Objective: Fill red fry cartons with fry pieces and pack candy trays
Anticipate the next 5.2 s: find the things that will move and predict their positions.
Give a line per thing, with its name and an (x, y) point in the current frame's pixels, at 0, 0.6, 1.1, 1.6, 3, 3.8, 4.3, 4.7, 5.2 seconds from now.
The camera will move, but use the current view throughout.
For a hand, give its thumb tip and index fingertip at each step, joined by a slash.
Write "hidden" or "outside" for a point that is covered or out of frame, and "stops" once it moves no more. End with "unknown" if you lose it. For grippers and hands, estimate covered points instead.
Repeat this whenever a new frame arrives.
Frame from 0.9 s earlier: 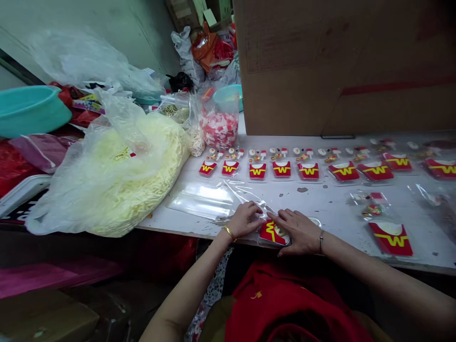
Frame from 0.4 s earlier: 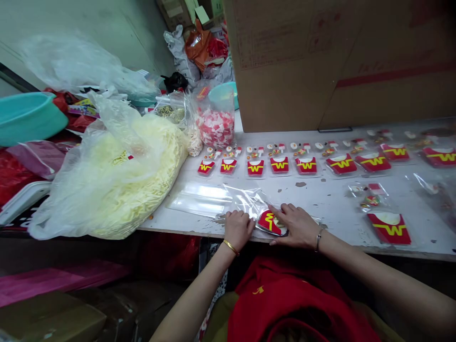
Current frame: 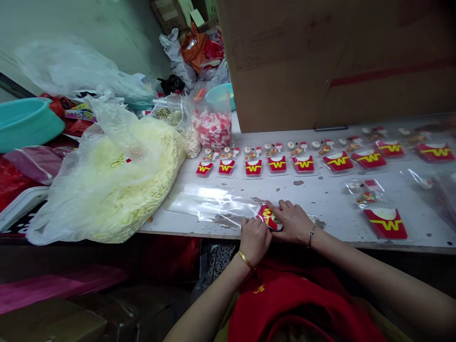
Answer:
candy tray with red fry carton: (275, 219) (284, 217) (265, 235) (386, 202) hidden hidden hidden hidden outside
clear plastic sleeve: (237, 211) (273, 218) (260, 242) (384, 209) hidden hidden hidden hidden outside
candy tray with red fry carton: (379, 214) (379, 214) (379, 214) hidden (310, 220) (289, 222) (288, 222) (290, 215) (314, 217)
clear plastic sleeve: (198, 203) (198, 203) (198, 203) (198, 203) (198, 203) (237, 206) (249, 192) (250, 203) (289, 212)
left hand: (267, 231)/(265, 234) (271, 220)/(268, 216) (296, 201)/(291, 203) (312, 174)/(305, 164) (233, 200)/(230, 197) (264, 211)/(262, 213) (262, 216)/(263, 210) (270, 225)/(269, 229) (300, 223)/(304, 206)
right hand: (269, 232)/(267, 201) (311, 221)/(315, 208) (293, 208)/(293, 209) (405, 171)/(386, 172) (310, 241)/(289, 208) (284, 241)/(269, 206) (281, 238)/(274, 207) (278, 226)/(277, 198) (309, 235)/(308, 194)

